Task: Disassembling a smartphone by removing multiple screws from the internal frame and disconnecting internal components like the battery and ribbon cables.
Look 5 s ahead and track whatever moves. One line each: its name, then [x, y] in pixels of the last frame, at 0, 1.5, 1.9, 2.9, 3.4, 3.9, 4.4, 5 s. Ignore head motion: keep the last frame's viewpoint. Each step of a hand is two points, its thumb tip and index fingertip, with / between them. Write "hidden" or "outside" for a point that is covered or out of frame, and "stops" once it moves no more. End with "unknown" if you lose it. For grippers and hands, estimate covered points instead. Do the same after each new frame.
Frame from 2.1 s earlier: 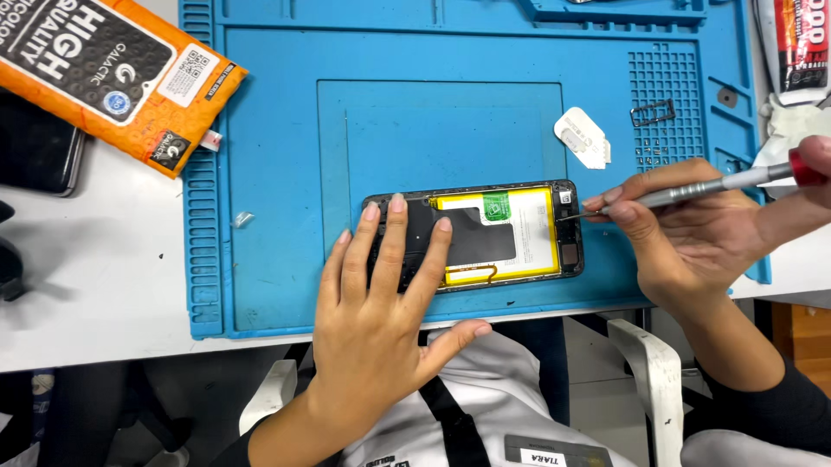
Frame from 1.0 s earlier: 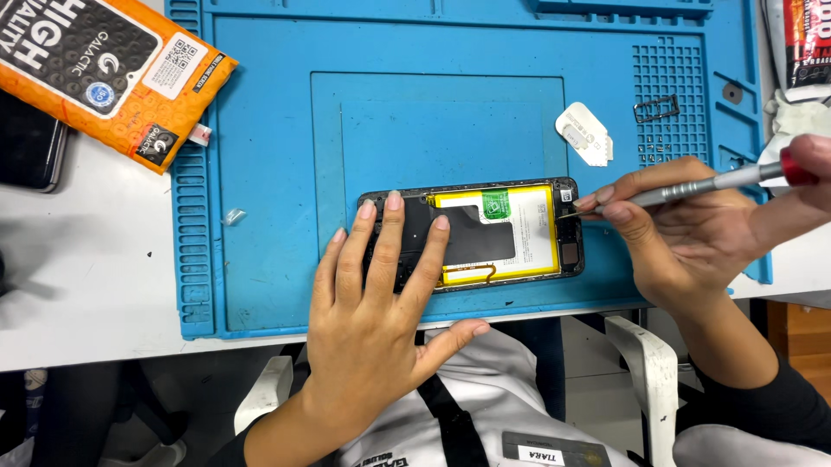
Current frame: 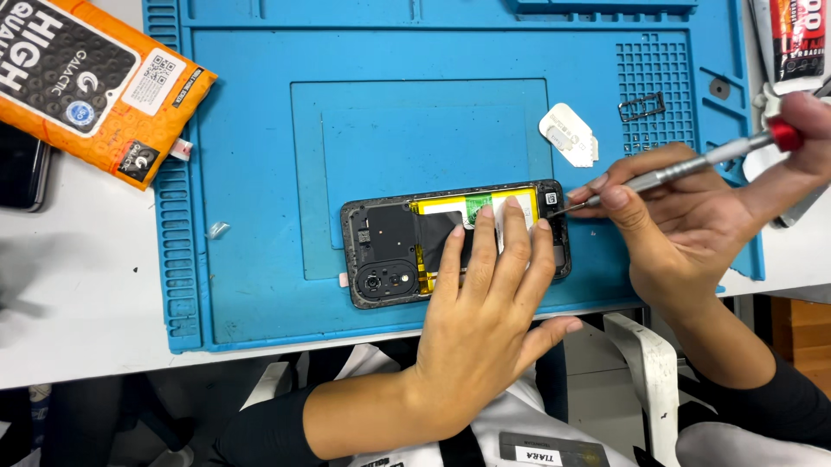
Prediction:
silver precision screwdriver with red cap: [678, 171] [675, 179] [627, 213] [642, 218] [830, 81] [788, 90] [799, 104] [641, 186]
left hand: [585, 322]/[541, 224] [585, 328]/[538, 227] [583, 325]/[537, 232] [582, 331]/[537, 235] [602, 323]/[545, 226] [593, 323]/[536, 247] [592, 345]/[549, 251] [577, 343]/[552, 252]
right hand: [603, 178]/[699, 111] [605, 176]/[768, 124] [563, 225]/[644, 204] [574, 210]/[698, 212] [738, 73]/outside [715, 75]/outside [731, 95]/[753, 99] [604, 199]/[713, 114]

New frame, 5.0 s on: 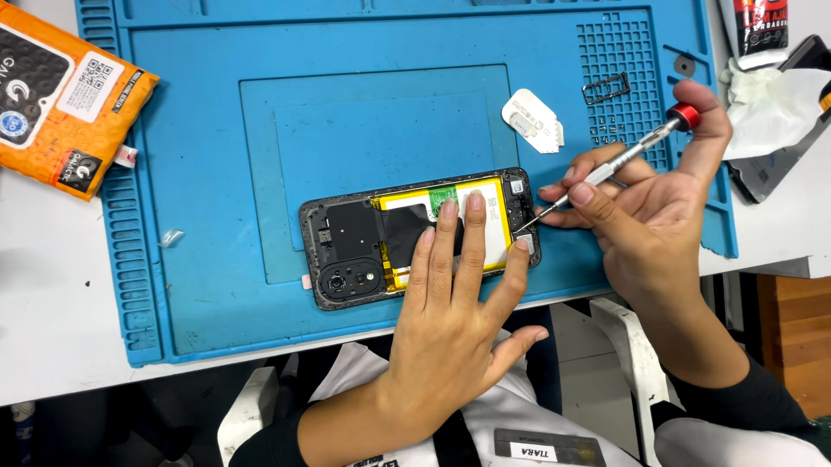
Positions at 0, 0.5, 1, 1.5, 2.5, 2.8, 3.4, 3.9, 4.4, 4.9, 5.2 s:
silver precision screwdriver with red cap: [609, 170] [608, 171] [623, 215] [590, 237] [577, 224] [663, 166] [743, 79] [624, 101] [613, 102] stops
right hand: [573, 185]/[676, 92] [572, 188]/[675, 96] [577, 228]/[637, 212] [523, 241]/[646, 221] [535, 260]/[612, 212] [587, 192]/[742, 129] [663, 68]/outside [578, 118]/[689, 15] [564, 119]/[667, 21] stops

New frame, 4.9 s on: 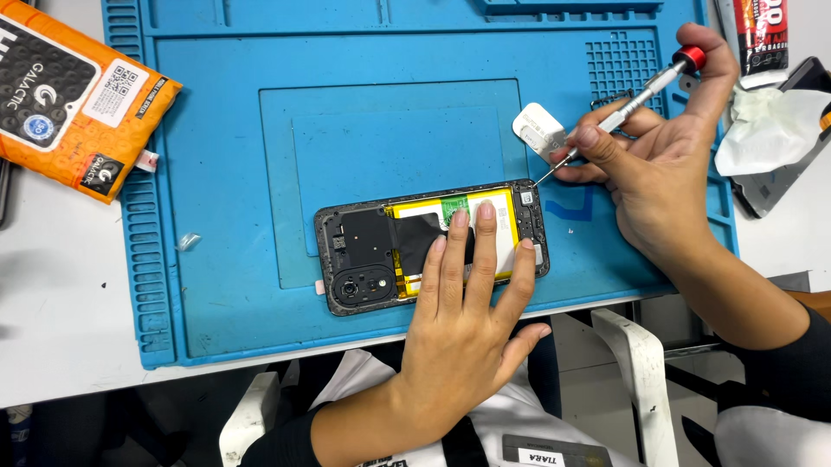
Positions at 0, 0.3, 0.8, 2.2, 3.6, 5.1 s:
silver precision screwdriver with red cap: [621, 115] [620, 117] [624, 163] [737, 48] [600, 115] [565, 162]
right hand: [573, 129]/[673, 41] [569, 131]/[674, 43] [531, 154]/[675, 142] [649, 74]/[662, 72] [565, 129]/[649, 36] [511, 185]/[600, 123]

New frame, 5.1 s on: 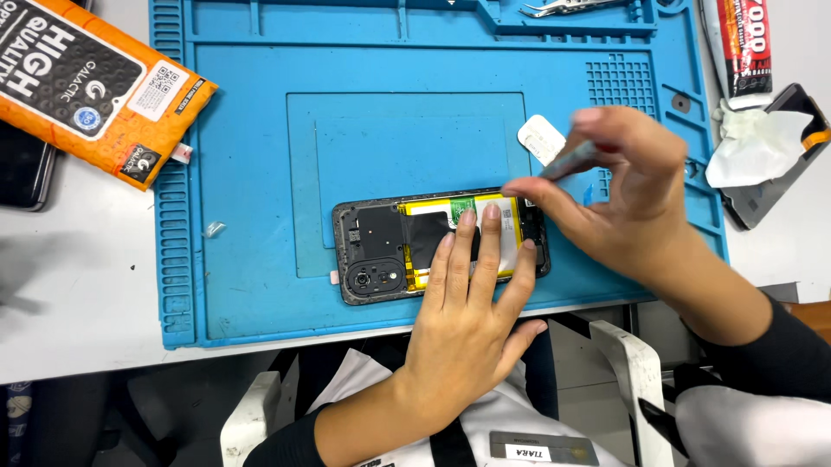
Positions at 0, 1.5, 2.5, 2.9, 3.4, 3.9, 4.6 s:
silver precision screwdriver with red cap: [566, 165] [719, 132] [626, 151] [603, 186] [613, 168] [737, 113] [732, 131]
right hand: [516, 187]/[598, 129] [666, 129]/[708, 124] [581, 162]/[688, 86] [529, 200]/[647, 164] [547, 184]/[653, 129] [664, 114]/[751, 88] [670, 119]/outside

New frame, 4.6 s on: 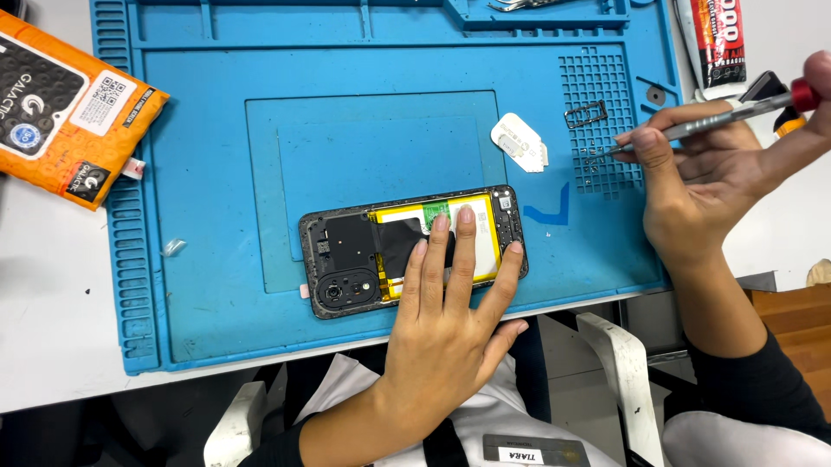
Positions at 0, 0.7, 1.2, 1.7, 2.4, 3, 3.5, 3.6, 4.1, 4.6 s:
silver precision screwdriver with red cap: [704, 125] [600, 155] [599, 158] [590, 208] [578, 189] [716, 117] [696, 141] [697, 141] [598, 180] [605, 176]
left hand: [531, 320]/[518, 240] [525, 322]/[516, 249] [525, 320]/[516, 247] [525, 318]/[515, 248] [523, 320]/[515, 249] [528, 319]/[520, 248] [529, 321]/[519, 247] [528, 320]/[519, 247] [525, 322]/[512, 264] [524, 318]/[514, 260]
right hand: [643, 113]/[813, 81] [568, 165]/[653, 85] [560, 169]/[651, 89] [513, 206]/[644, 201] [521, 215]/[621, 159] [653, 115]/[732, 89] [634, 131]/[777, 96] [634, 131]/[783, 93] [570, 197]/[654, 106] [576, 186]/[667, 104]

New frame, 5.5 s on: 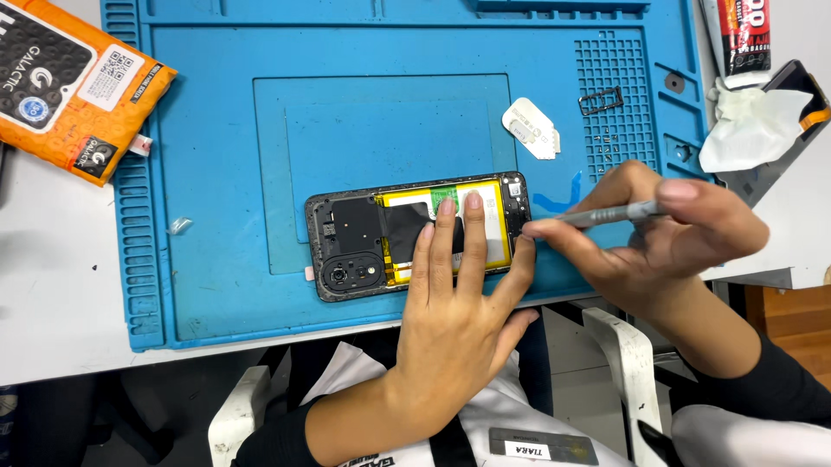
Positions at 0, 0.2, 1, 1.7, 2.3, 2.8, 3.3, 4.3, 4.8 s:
silver precision screwdriver with red cap: [605, 215] [590, 202] [730, 131] [740, 123] [616, 193] [607, 191] [620, 216] [580, 273] [679, 178]
left hand: [537, 310]/[528, 231] [528, 312]/[522, 235] [536, 315]/[532, 226] [540, 317]/[511, 234] [541, 335]/[505, 258] [540, 330]/[505, 259] [538, 328]/[507, 258] [555, 362]/[515, 255] [532, 338]/[524, 263]
right hand: [529, 216]/[659, 204] [534, 232]/[627, 173] [646, 135]/outside [675, 112]/outside [580, 212]/[683, 113] [570, 213]/[663, 118] [562, 230]/[687, 174] [541, 288]/[600, 266] [607, 196]/[752, 141]

